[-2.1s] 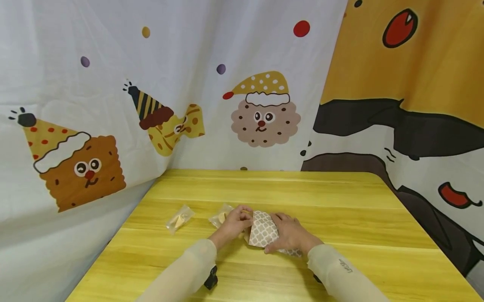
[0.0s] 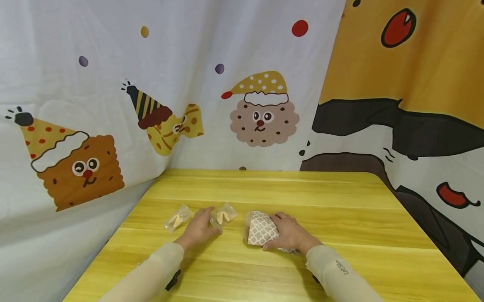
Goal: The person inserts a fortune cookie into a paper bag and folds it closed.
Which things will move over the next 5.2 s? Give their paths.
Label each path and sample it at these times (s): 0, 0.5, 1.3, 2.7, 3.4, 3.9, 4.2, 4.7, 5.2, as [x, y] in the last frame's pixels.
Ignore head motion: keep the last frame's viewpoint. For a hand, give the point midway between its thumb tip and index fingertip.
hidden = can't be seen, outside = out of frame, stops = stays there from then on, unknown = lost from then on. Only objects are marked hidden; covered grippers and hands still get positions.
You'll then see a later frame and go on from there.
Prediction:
wrapped fortune cookie: [223, 216] [225, 216] [243, 225] [248, 227] hidden hidden hidden hidden hidden
left hand: [218, 220] [221, 219] [240, 224] [244, 222] [250, 226] [237, 219] [211, 207] [172, 213] [173, 221]

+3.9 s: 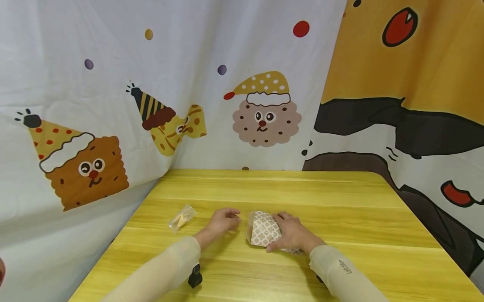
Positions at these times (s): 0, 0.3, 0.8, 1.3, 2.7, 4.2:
wrapped fortune cookie: [181, 219] [181, 219] [181, 219] [183, 218] [229, 218] [249, 225]
left hand: [240, 218] [214, 207] [175, 213] [176, 221] [224, 221] [250, 226]

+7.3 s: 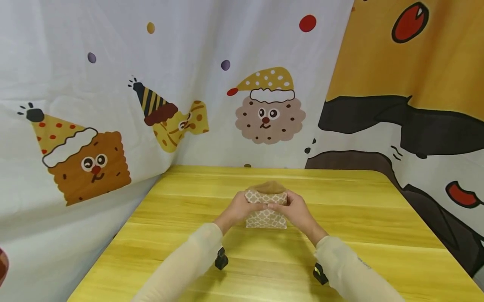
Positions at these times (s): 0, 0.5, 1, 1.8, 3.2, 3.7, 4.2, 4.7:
patterned paper bag: [266, 206] [270, 209] [271, 215] [270, 226] [267, 227] [265, 228] [268, 230] [270, 233]
left hand: [269, 202] [268, 198] [261, 197] [257, 200] [259, 200] [265, 204] [269, 206] [266, 209]
right hand: [271, 202] [270, 198] [278, 201] [284, 201] [276, 202] [278, 206] [274, 206] [275, 209]

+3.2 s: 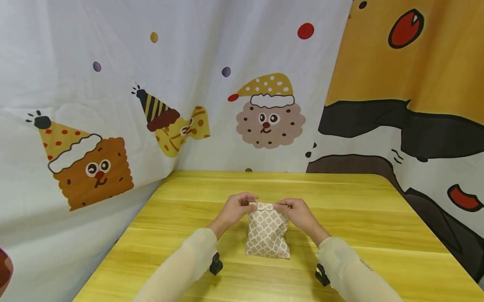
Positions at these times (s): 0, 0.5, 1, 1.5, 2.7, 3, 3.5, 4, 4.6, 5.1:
patterned paper bag: [268, 231] [266, 231] [269, 234] [271, 237] [270, 244] [273, 245] [274, 244] [271, 242] [269, 242] hidden
left hand: [260, 203] [265, 208] [270, 209] [267, 212] [272, 216] [265, 218] [252, 217] [267, 215] [266, 214] unknown
right hand: [276, 206] [279, 209] [274, 209] [275, 213] [273, 217] [276, 219] [278, 219] [275, 216] [273, 216] unknown

